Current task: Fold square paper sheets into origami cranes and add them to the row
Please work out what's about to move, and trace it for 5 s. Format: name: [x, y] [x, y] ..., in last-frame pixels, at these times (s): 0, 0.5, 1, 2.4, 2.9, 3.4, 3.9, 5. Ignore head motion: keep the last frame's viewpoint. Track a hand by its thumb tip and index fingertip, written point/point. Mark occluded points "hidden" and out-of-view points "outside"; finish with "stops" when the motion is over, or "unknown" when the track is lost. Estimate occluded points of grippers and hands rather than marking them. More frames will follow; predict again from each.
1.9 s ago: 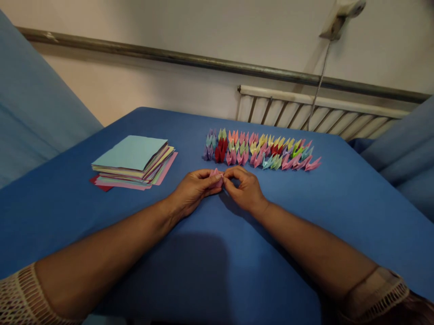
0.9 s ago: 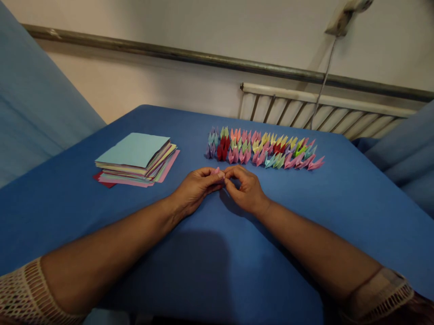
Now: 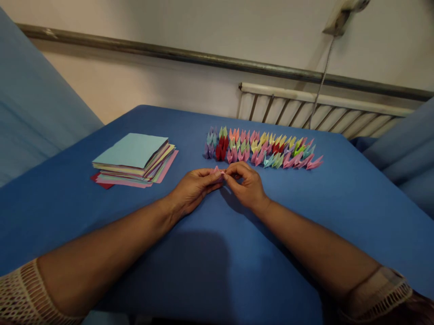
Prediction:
right hand: [226, 176]/[226, 179] [230, 166]/[225, 175] [223, 176]/[226, 178] [223, 181]/[223, 178] [227, 177]/[223, 177] stops

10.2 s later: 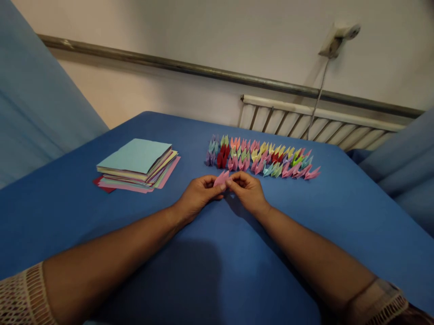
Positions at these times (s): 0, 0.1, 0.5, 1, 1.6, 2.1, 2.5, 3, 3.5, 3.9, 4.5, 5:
left hand: [229, 186]/[227, 184] [227, 183]/[225, 176] [223, 184]/[220, 184] [220, 184]/[218, 187] [224, 187]/[222, 186] [220, 178]/[215, 179] [224, 185]/[219, 186] [225, 183]/[224, 173] [226, 188]/[225, 182] [224, 185]/[220, 178] [222, 184]/[220, 183] [222, 183]/[219, 183]

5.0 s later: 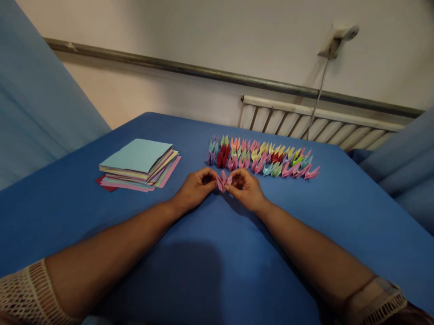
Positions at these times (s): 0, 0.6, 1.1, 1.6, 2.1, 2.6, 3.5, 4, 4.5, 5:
pink origami crane: [224, 182] [223, 188] [223, 188] [224, 187] [223, 189] [222, 188] stops
left hand: [222, 182]/[219, 182] [223, 186]/[223, 183] [223, 187]/[222, 190] [226, 188]/[223, 191] [227, 189]/[224, 188] [224, 189]/[224, 190] [215, 191]/[217, 192] [213, 188]/[213, 190] [210, 192]/[210, 194] [211, 193]/[211, 194]
right hand: [224, 187]/[229, 179] [226, 183]/[228, 184] [222, 190]/[227, 185] [223, 188]/[226, 188] [223, 188]/[224, 189] [221, 189]/[225, 187] [227, 192]/[227, 193] [228, 194]/[226, 194] [229, 192]/[229, 194] [228, 192]/[230, 195]

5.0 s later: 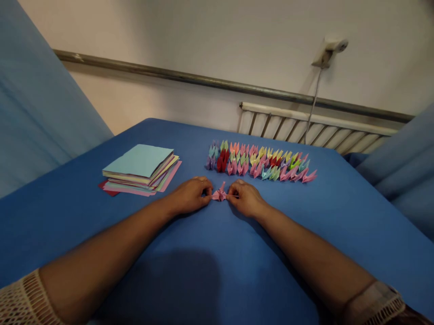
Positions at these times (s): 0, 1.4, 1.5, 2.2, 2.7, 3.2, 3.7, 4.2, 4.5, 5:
pink origami crane: [220, 194] [220, 198] [220, 199] [219, 201] [217, 201] [222, 190] [225, 191] [224, 192] [210, 177] [201, 144]
left hand: [212, 197]/[211, 198] [224, 192]/[226, 190] [224, 193]/[225, 192] [223, 189]/[221, 194] [222, 184]/[219, 193] [215, 174]/[217, 173] [221, 195]/[223, 188] [219, 189]/[220, 190] [204, 175]/[206, 177] [199, 143]/[198, 143]
right hand: [229, 196]/[231, 198] [222, 198]/[223, 198] [222, 198]/[223, 198] [221, 199]/[222, 201] [221, 198]/[222, 202] [225, 190]/[227, 194] [226, 192]/[230, 194] [223, 193]/[228, 192] [227, 186]/[229, 188] [224, 191]/[224, 191]

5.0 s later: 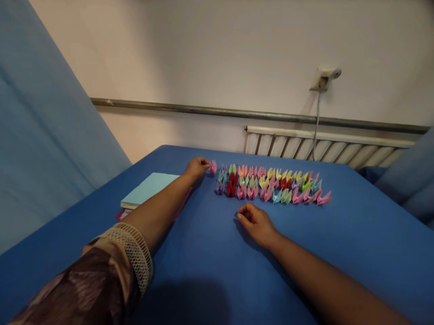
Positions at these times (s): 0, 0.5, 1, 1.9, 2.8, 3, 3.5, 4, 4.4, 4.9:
light blue square paper sheet: [149, 189] [149, 189] [149, 189] [149, 189] [149, 189] [149, 189] [149, 189] [152, 186] [151, 187] [154, 182]
left hand: [211, 167]/[210, 167] [212, 170]/[211, 169] [213, 171]/[214, 170] [212, 169]/[211, 165] [216, 172]/[213, 167] [214, 166]/[211, 162] [184, 191]/[174, 180] [168, 192]/[166, 192] [167, 194]/[168, 194] [163, 195]/[161, 198]
right hand: [238, 216]/[238, 216] [239, 216]/[238, 217] [239, 217]/[238, 217] [239, 218]/[238, 218] [240, 218]/[238, 218] [240, 218]/[238, 218] [240, 218]/[239, 219] [242, 230]/[241, 228] [246, 236]/[245, 237] [245, 236]/[244, 239]

